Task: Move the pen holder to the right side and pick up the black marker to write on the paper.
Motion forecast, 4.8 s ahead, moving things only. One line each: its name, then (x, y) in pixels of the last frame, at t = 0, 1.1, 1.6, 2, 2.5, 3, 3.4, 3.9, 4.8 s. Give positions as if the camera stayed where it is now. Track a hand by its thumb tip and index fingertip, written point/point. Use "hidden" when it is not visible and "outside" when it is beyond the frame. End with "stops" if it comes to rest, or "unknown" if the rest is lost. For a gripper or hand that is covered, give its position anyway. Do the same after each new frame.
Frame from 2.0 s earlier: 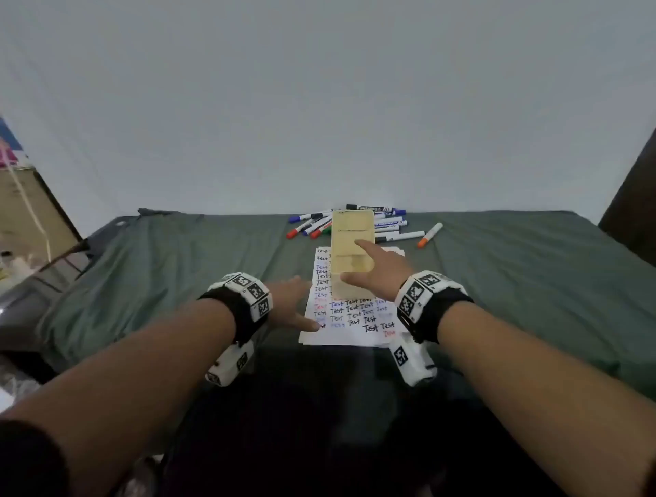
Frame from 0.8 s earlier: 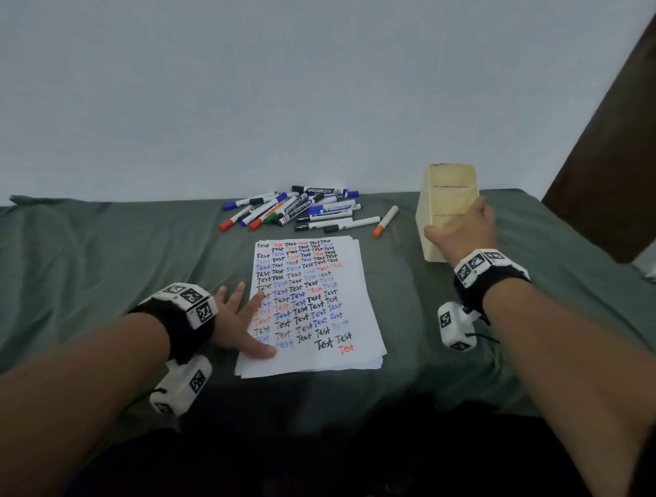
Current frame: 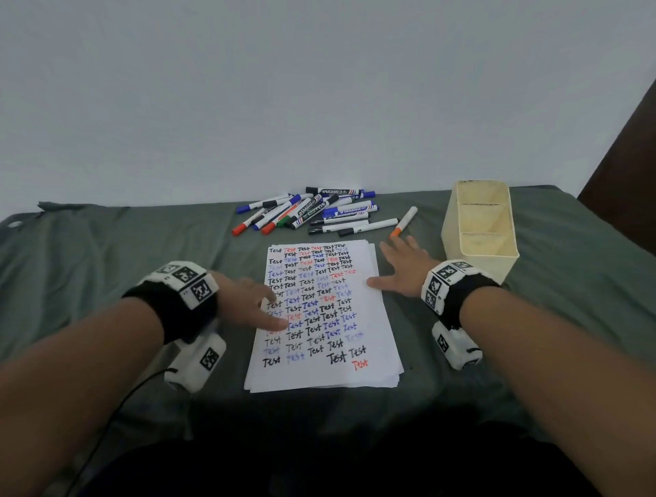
white-barrelled black marker: (369, 226) (375, 223) (367, 236) (369, 250) (365, 249) (367, 253) (364, 246) (369, 244) (388, 245)
left hand: (293, 326)/(272, 300) (347, 232)/(348, 231) (338, 243)/(351, 223) (354, 255)/(343, 264) (284, 248)/(287, 236) (217, 278)/(230, 259) (288, 267)/(273, 254) (307, 291)/(284, 264) (311, 297)/(293, 263)
right hand: (368, 280)/(383, 241) (366, 290)/(385, 254) (370, 258)/(387, 224) (373, 260)/(373, 260) (373, 259)/(374, 257) (373, 261)/(375, 260) (374, 257)/(379, 256) (378, 256)/(375, 243) (376, 251)/(380, 248)

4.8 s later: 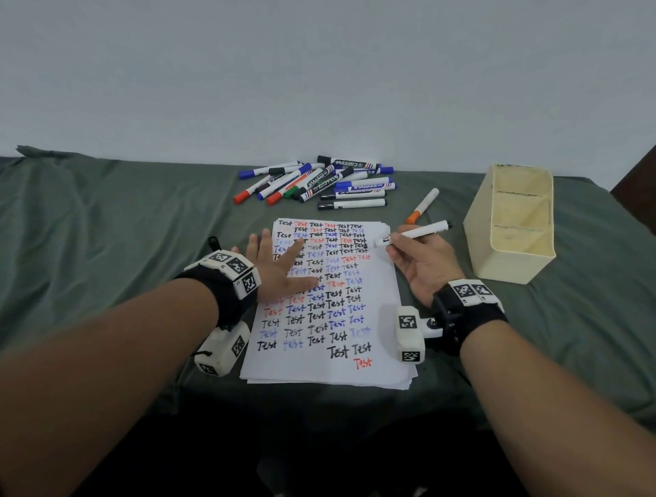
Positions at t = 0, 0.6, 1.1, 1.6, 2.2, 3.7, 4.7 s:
white-barrelled black marker: (415, 233) (408, 242) (409, 242) (411, 243) (414, 242) (389, 220) (358, 243)
black marker cap: (213, 243) (213, 243) (213, 243) (213, 243) (213, 243) (213, 243) (226, 243)
left hand: (318, 280)/(299, 240) (324, 285)/(300, 239) (324, 285)/(300, 240) (321, 286)/(299, 240) (321, 287)/(298, 241) (323, 287)/(300, 241) (227, 243)/(231, 238)
right hand: (394, 235)/(399, 233) (383, 248)/(394, 248) (385, 247)/(394, 246) (385, 248)/(396, 247) (389, 247)/(399, 246) (376, 215)/(378, 216) (360, 246)/(359, 239)

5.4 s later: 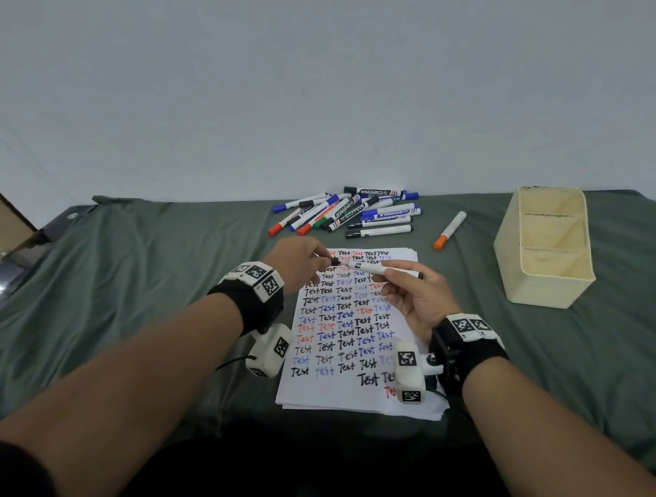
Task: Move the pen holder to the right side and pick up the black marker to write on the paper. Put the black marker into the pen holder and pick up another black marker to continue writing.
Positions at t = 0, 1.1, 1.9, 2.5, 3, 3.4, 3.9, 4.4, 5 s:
white-barrelled black marker: (387, 271) (392, 263) (585, 153) (550, 178) (524, 197) stops
black marker with printed label: (379, 232) (379, 232) (379, 232) (379, 232) (379, 232) (386, 230) (394, 245) (424, 265) (411, 265)
left hand: (327, 260)/(329, 261) (365, 299)/(339, 253) (371, 317)/(347, 266) (370, 318)/(347, 266) (374, 291)/(347, 268) (367, 240)/(358, 227) (365, 238)/(365, 237) (412, 264)/(402, 268) (308, 258)/(318, 246)
right hand: (386, 273)/(384, 266) (398, 266)/(410, 263) (599, 136)/(615, 113) (481, 210)/(494, 168) (415, 299)/(441, 261) (413, 301)/(437, 261) (422, 279)/(440, 239) (429, 272)/(429, 275) (425, 275)/(423, 274)

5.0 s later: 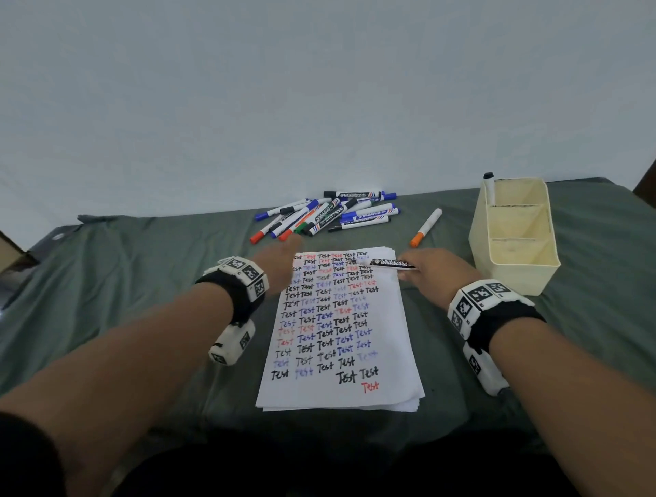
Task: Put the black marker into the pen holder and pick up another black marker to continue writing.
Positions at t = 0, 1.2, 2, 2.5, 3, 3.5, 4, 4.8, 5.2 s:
black marker with printed label: (387, 263) (393, 253) (411, 258) (410, 270) (410, 270) (414, 270) (415, 271) (417, 270) (422, 268)
left hand: (288, 263)/(297, 250) (332, 327)/(328, 278) stops
right hand: (400, 272)/(399, 271) (401, 267)/(390, 244) (414, 238)/(403, 250) (387, 275)/(397, 274) (386, 276)/(395, 275) (391, 277)/(401, 275) (392, 275)/(400, 275) (397, 276)/(405, 275) (401, 270)/(409, 270)

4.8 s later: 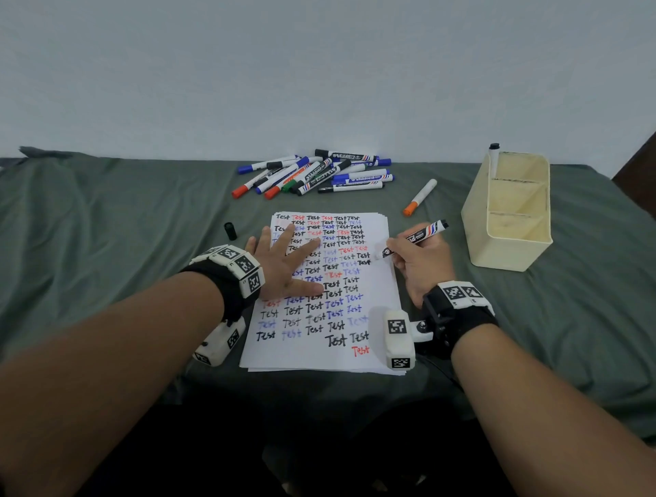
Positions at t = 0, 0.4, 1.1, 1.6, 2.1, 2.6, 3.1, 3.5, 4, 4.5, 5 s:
black marker with printed label: (414, 238) (419, 236) (406, 233) (398, 233) (394, 232) (385, 235) (382, 232) (504, 101) (503, 158) (497, 162) (497, 162)
black marker cap: (230, 231) (230, 231) (237, 225) (322, 212) (352, 221) hidden hidden hidden hidden hidden hidden
left hand: (326, 289)/(318, 241) (323, 290)/(317, 242) (237, 229)/(239, 224) (316, 210)/(315, 210) (347, 218)/(344, 223) (349, 252)/(332, 215) (338, 275)/(319, 230) (339, 276)/(319, 231) (339, 276)/(320, 230) (338, 277)/(319, 230) (330, 227)/(307, 218)
right hand: (391, 243)/(401, 242) (396, 237)/(405, 237) (398, 231)/(401, 227) (392, 232)/(396, 228) (390, 234)/(394, 229) (385, 235)/(388, 231) (382, 233)/(396, 217) (507, 93)/(541, 24) (502, 151)/(500, 153) (380, 228)/(392, 182) (364, 270)/(365, 229)

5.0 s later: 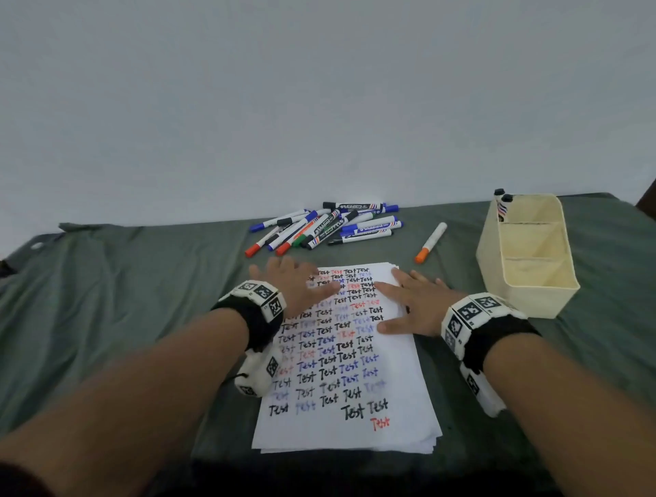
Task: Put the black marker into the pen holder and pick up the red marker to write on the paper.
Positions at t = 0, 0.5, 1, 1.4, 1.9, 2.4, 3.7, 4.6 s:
black marker with printed label: (331, 230) (331, 230) (333, 232) (380, 267) (390, 273) (369, 275) (373, 278) (411, 251)
left hand: (339, 285)/(317, 273) (320, 250)/(312, 237) (308, 237)/(306, 238) (358, 268)/(363, 262) (366, 283)/(376, 253) (359, 278)/(357, 278) (251, 301)/(257, 280) (339, 368)/(330, 304)
right hand: (378, 326)/(376, 281) (375, 329)/(374, 280) (374, 305)/(377, 264) (385, 280)/(381, 255) (385, 277)/(372, 265) (385, 277)/(373, 264) (386, 283)/(377, 270) (397, 252)/(391, 243)

